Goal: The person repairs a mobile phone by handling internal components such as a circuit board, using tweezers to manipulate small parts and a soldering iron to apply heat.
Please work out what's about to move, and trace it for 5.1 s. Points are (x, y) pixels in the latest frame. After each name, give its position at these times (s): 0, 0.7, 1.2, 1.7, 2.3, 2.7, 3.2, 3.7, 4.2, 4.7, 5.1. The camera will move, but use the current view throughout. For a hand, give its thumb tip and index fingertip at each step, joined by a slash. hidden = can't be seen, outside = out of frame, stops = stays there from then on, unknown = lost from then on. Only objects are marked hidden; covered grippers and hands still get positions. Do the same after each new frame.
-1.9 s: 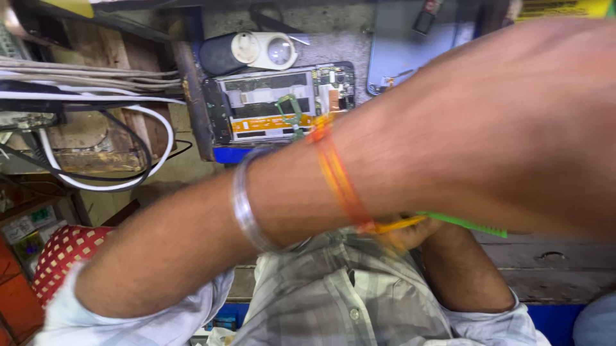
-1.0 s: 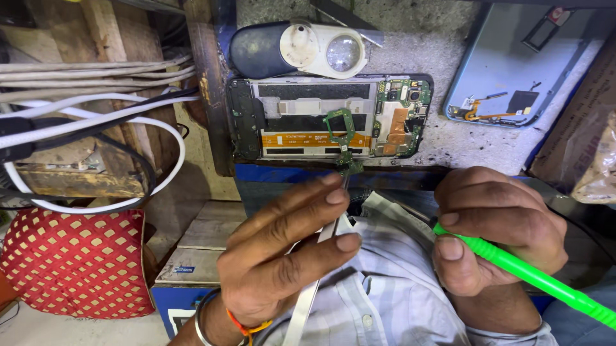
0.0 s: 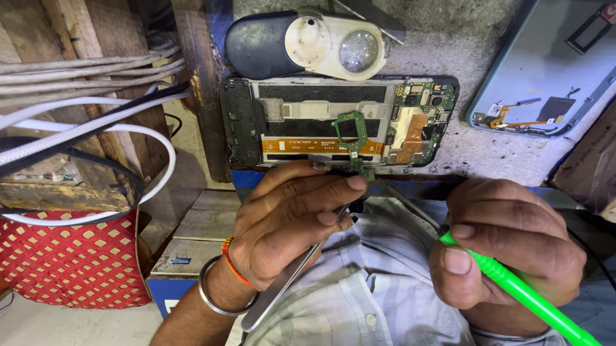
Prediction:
green-handled soldering iron: (486, 264) (488, 262) (481, 260) (480, 259) stops
right hand: (450, 241)/(470, 229) (453, 238)/(469, 228) (445, 239)/(468, 226) (442, 237)/(465, 223) (440, 236)/(466, 221) (442, 235)/(464, 222) (440, 234)/(464, 220) stops

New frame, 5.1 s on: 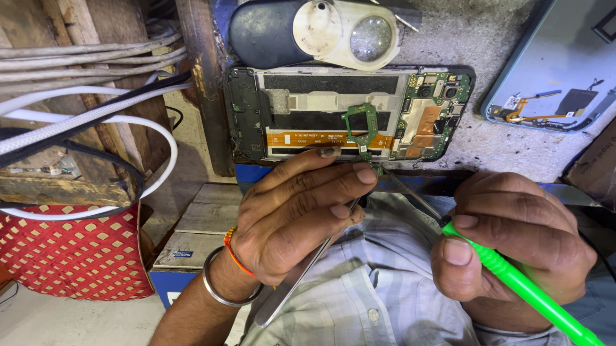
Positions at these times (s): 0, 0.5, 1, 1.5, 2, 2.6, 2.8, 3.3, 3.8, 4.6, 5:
green-handled soldering iron: (488, 258) (487, 257) (487, 257) (486, 257) (487, 256) (486, 257) (487, 257) (491, 259) (505, 271) (485, 265) (485, 264)
right hand: (448, 235)/(478, 216) (449, 233)/(477, 217) (447, 233)/(472, 218) (447, 232)/(473, 217) (447, 231)/(470, 218) (447, 234)/(472, 218) (447, 234)/(473, 219) (450, 230)/(474, 219) (471, 237)/(503, 222) (439, 233)/(471, 218) (441, 232)/(473, 218)

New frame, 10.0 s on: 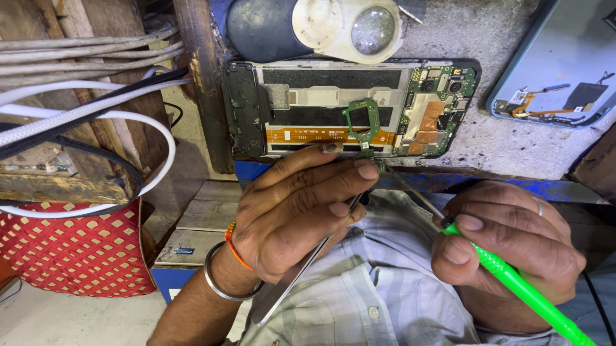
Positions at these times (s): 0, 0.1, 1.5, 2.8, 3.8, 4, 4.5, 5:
metal tweezers: (315, 250) (314, 250) (300, 244) (310, 250) (312, 252) (311, 253) (310, 251) (305, 220)
green-handled soldering iron: (490, 261) (489, 262) (512, 278) (503, 266) (500, 265) (499, 266) (517, 271) (540, 277)
small green circuit board: (365, 137) (365, 137) (366, 152) (370, 140) (368, 140) (367, 141) (369, 141) (364, 154)
left hand: (368, 216)/(338, 211) (367, 215)/(339, 211) (356, 231)/(333, 230) (367, 215)/(350, 212) (367, 218)/(342, 215) (367, 219)/(342, 215) (367, 222)/(340, 219) (344, 219)/(327, 202)
right hand: (442, 229)/(475, 214) (443, 229)/(475, 214) (470, 248)/(492, 228) (452, 237)/(491, 217) (449, 238)/(487, 216) (447, 236)/(487, 216) (460, 232)/(486, 215) (510, 273)/(513, 227)

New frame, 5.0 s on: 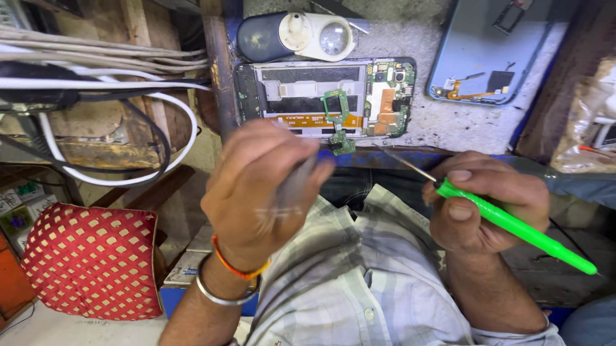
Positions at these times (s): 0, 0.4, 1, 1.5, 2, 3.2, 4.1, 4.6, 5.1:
metal tweezers: (294, 187) (366, 66) (341, 62) stops
green-handled soldering iron: (486, 210) (480, 204) (482, 205) (472, 226) (549, 242) hidden hidden hidden hidden
white and navy magnifier: (295, 37) (311, 39) (276, 33) (419, 212) (498, 237) hidden hidden hidden hidden
small green circuit board: (338, 122) (338, 122) (338, 122) (338, 122) (338, 122) (345, 272) (327, 279) (324, 276) (323, 274)
left hand: (319, 162)/(303, 140) (303, 91)/(330, 45) (264, 73)/(251, 31) (379, 241)/(374, 214) (364, 192)/(342, 166) (373, 299)/(356, 258) (355, 304)/(339, 265) (355, 302)/(336, 263) (352, 298)/(335, 261)
right hand: (459, 205)/(464, 176) (463, 206)/(481, 172) (463, 208)/(479, 176) (414, 249)/(462, 204) (470, 264)/(540, 228) outside/(493, 310) outside/(472, 309) outside/(484, 313) outside/(474, 313)

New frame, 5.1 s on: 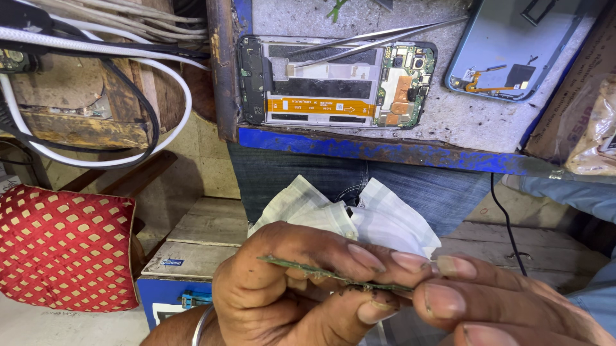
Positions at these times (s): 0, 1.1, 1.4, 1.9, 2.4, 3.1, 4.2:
small green circuit board: (337, 276) (347, 253) (350, 254) (350, 255) (342, 261) (342, 258) (354, 108)
left hand: (369, 303)/(352, 262) (368, 290)/(357, 229) (371, 287)/(369, 229) (371, 288)/(372, 238) (368, 287)/(364, 245) (365, 282)/(364, 236) (322, 115)/(313, 80)
right hand: outside/(480, 321) outside/(485, 314) outside/(486, 311) outside/(490, 310) outside/(491, 310) (481, 338)/(487, 298) (510, 228)/(598, 230)

